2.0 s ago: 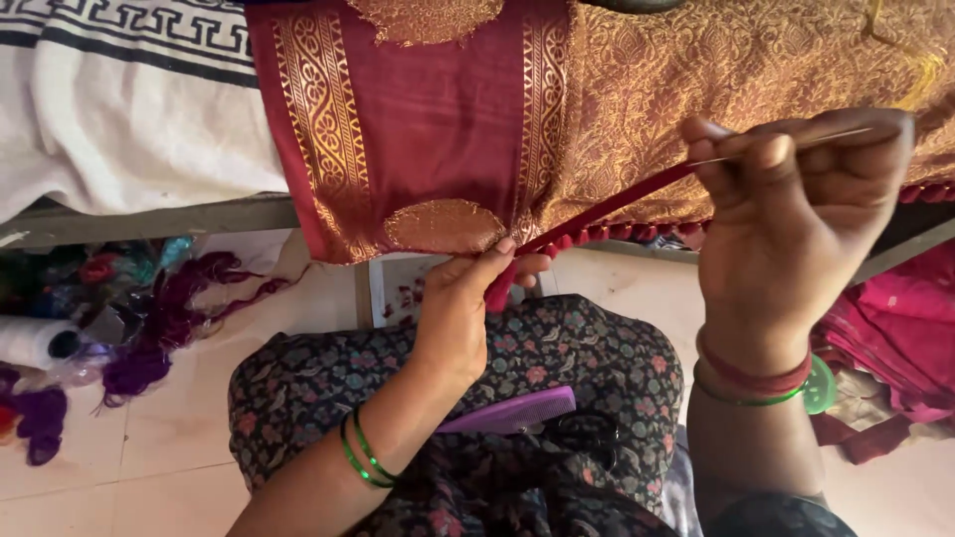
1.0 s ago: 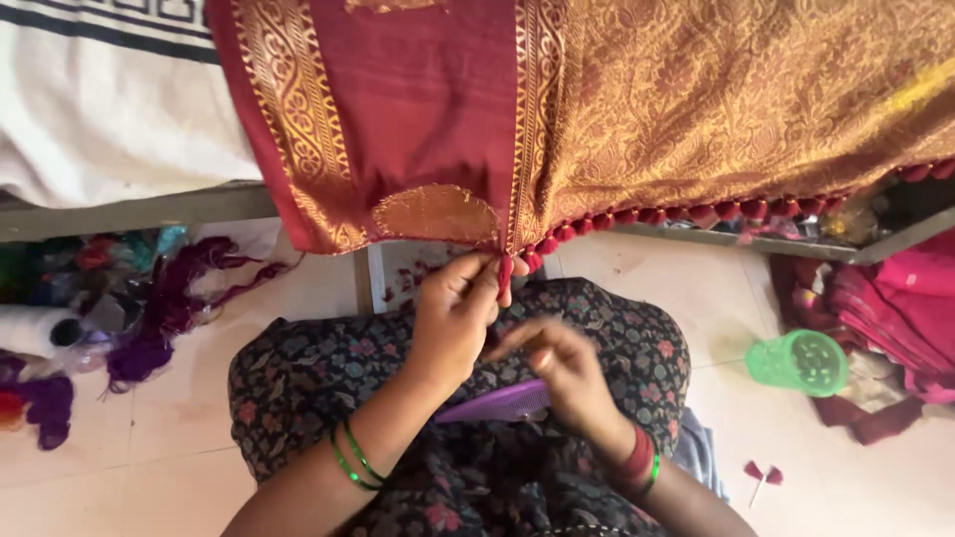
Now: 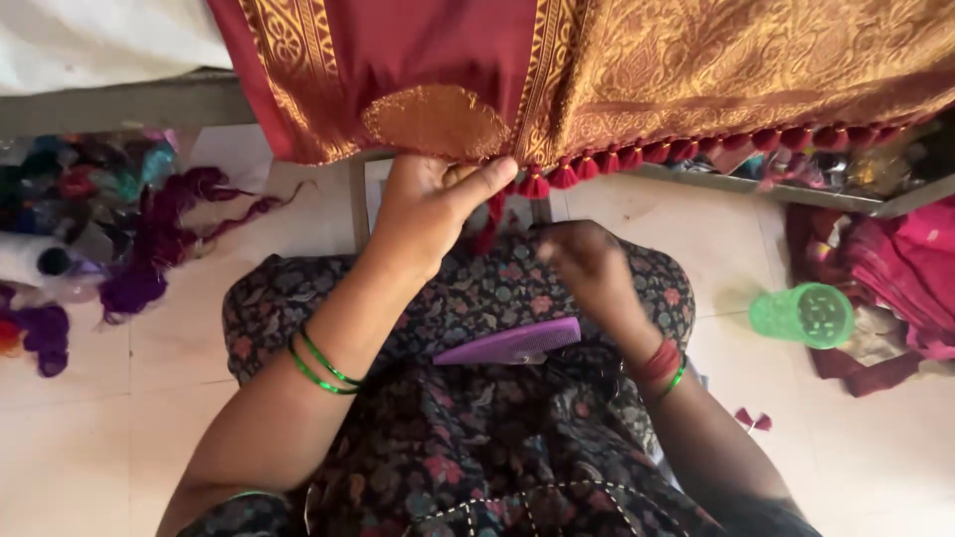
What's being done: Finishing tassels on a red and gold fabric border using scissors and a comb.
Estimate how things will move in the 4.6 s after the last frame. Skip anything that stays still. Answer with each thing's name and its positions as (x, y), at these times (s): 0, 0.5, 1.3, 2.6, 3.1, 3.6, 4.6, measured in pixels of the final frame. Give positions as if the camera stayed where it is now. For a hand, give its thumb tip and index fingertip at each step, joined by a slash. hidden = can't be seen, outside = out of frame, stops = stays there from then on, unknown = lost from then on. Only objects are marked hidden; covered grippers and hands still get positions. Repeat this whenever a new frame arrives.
purple plastic comb: (510, 343) (509, 339) (576, 246) (502, 348) stops
red tassel thread bundle with needle: (491, 218) (508, 202) (495, 202) (521, 227) (502, 227) (506, 226) (517, 223)
left hand: (506, 167)/(502, 139) (513, 154)/(521, 139) (510, 162)/(516, 180) (502, 185)/(504, 187) (504, 204)/(499, 194) (501, 192)/(513, 203) (487, 187)/(490, 184)
right hand: (556, 243)/(561, 226) (539, 340)/(522, 324) (623, 249)/(581, 227) (530, 191)/(512, 193) (525, 156)/(494, 134) (513, 201)/(490, 219) outside

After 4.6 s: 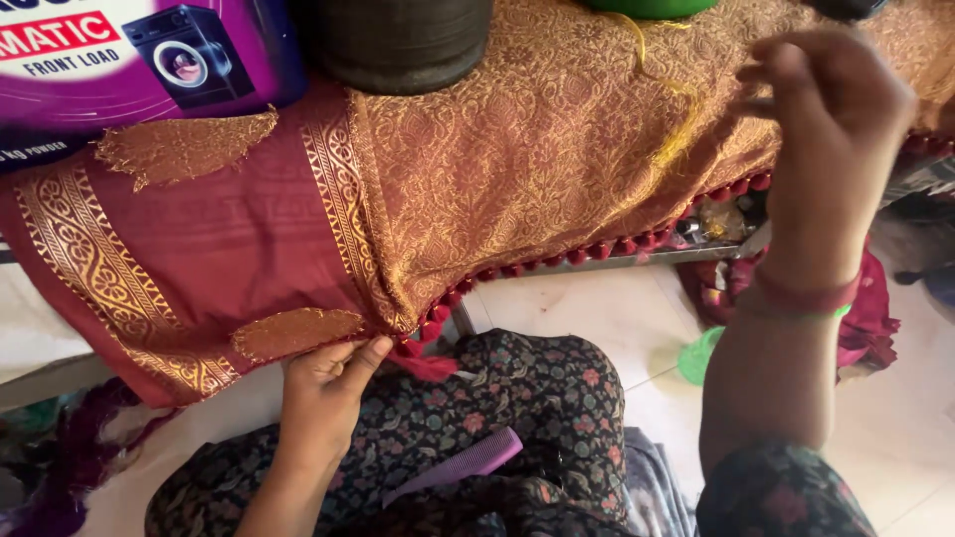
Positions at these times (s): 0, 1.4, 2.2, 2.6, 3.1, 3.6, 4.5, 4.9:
red tassel thread bundle with needle: (422, 364) hidden (391, 346) (384, 330) hidden hidden (397, 351) (411, 358)
piece of gold thread: hidden hidden (555, 329) (372, 300) (412, 452) (385, 383) (392, 389) (399, 350)
left hand: (385, 341)/(389, 335) (410, 332)/(418, 343) (362, 318)/(360, 309) (368, 316)/(375, 315) (400, 333)/(417, 330) (390, 327)/(407, 325) (385, 325)/(404, 327) (378, 354)/(396, 350)
right hand: (795, 44)/(781, 41) (416, 399)/(398, 397) (601, 316)/(595, 328) (664, 315)/(654, 340) (415, 417)/(387, 380) (408, 414)/(364, 349) (412, 415)/(421, 361) (436, 350)/(428, 347)

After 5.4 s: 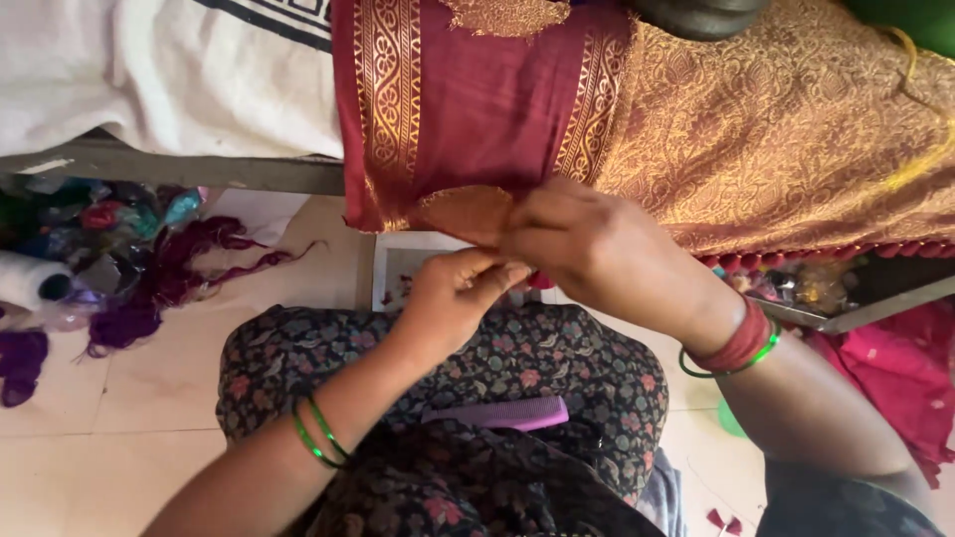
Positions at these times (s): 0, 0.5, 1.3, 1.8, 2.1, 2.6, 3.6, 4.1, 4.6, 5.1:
piece of gold thread: hidden hidden (538, 286) (521, 274) (511, 268) (518, 264) (529, 258) (517, 255) (523, 264) hidden
left hand: (520, 276)/(526, 274) (508, 259)/(514, 242) (513, 269)/(516, 260) (520, 274)/(523, 259) (507, 267)/(512, 266) (514, 279)/(509, 267) (525, 276)/(507, 266) (506, 262)/(499, 260) (527, 276)/(521, 273) (525, 279)/(519, 273)
right hand: (532, 254)/(512, 238) (525, 224)/(523, 219) (576, 311)/(560, 301) (529, 232)/(498, 217) (529, 273)/(522, 237) (541, 273)/(509, 252) (541, 255)/(534, 254) (536, 261)/(529, 257) (532, 252)/(546, 252) (555, 273)/(546, 256)

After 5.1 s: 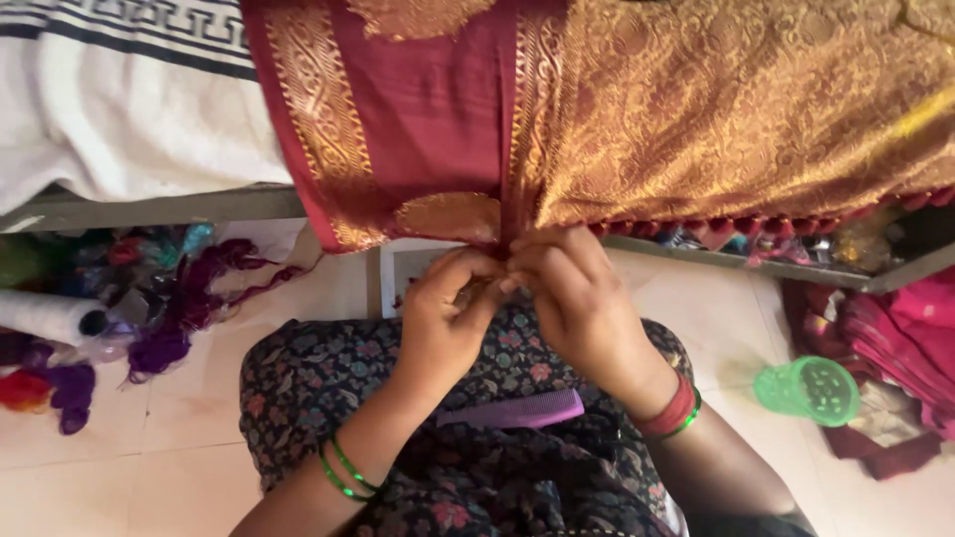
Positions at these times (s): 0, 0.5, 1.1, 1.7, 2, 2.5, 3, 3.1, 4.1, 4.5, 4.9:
piece of gold thread: hidden hidden (518, 269) (515, 264) (508, 260) (522, 274) (494, 239) (490, 239) (546, 293) (540, 281) (517, 298)
left hand: (509, 283)/(503, 278) (498, 276)/(497, 271) (519, 299)/(519, 287) (494, 269)/(491, 259) (487, 247)/(485, 251) (511, 281)/(509, 275) (487, 274)/(488, 268) (482, 273)/(482, 268) (519, 295)/(517, 286) (503, 269)/(508, 268) (507, 298)/(501, 295)
right hand: (535, 276)/(521, 261) (531, 276)/(514, 254) (539, 249)/(541, 237) (542, 266)/(547, 256) (559, 281)/(523, 271) (538, 297)/(532, 280) (510, 271)/(516, 252) (507, 275)/(505, 263) (533, 327)/(534, 285) (576, 273)/(585, 274) (544, 299)/(543, 297)

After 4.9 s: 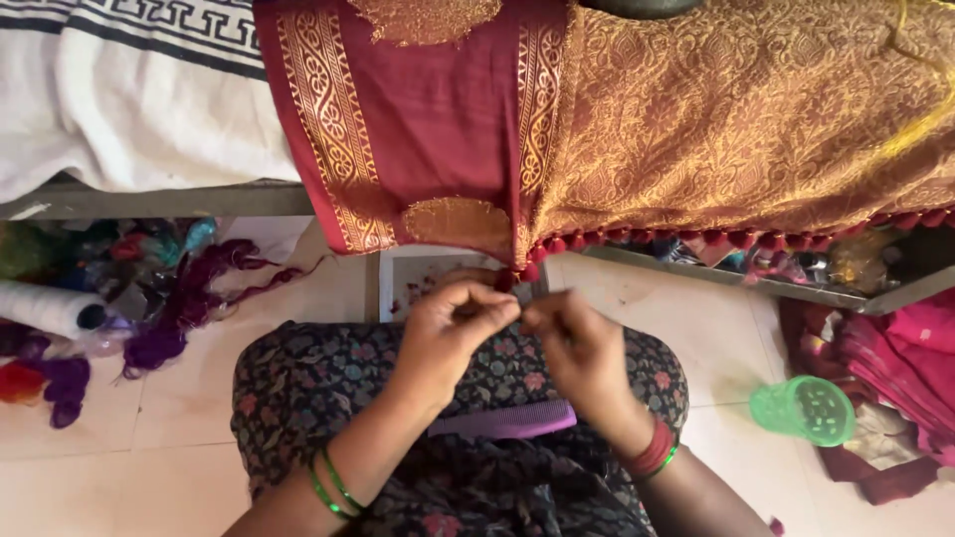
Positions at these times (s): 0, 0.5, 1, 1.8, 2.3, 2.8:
black-handled scissors: hidden hidden hidden (614, 383) (604, 358) (692, 329)
piece of gold thread: (519, 306) (512, 264) (497, 246) (486, 261) hidden hidden
left hand: (509, 305)/(503, 303) (502, 285)/(497, 283) (499, 268)/(496, 268) (474, 273)/(464, 282) (461, 246)/(458, 245) (425, 238)/(436, 212)
right hand: (545, 308)/(545, 306) (611, 487)/(597, 460) (596, 485)/(563, 445) (625, 464)/(632, 435) (614, 417)/(629, 411) (702, 393)/(729, 355)

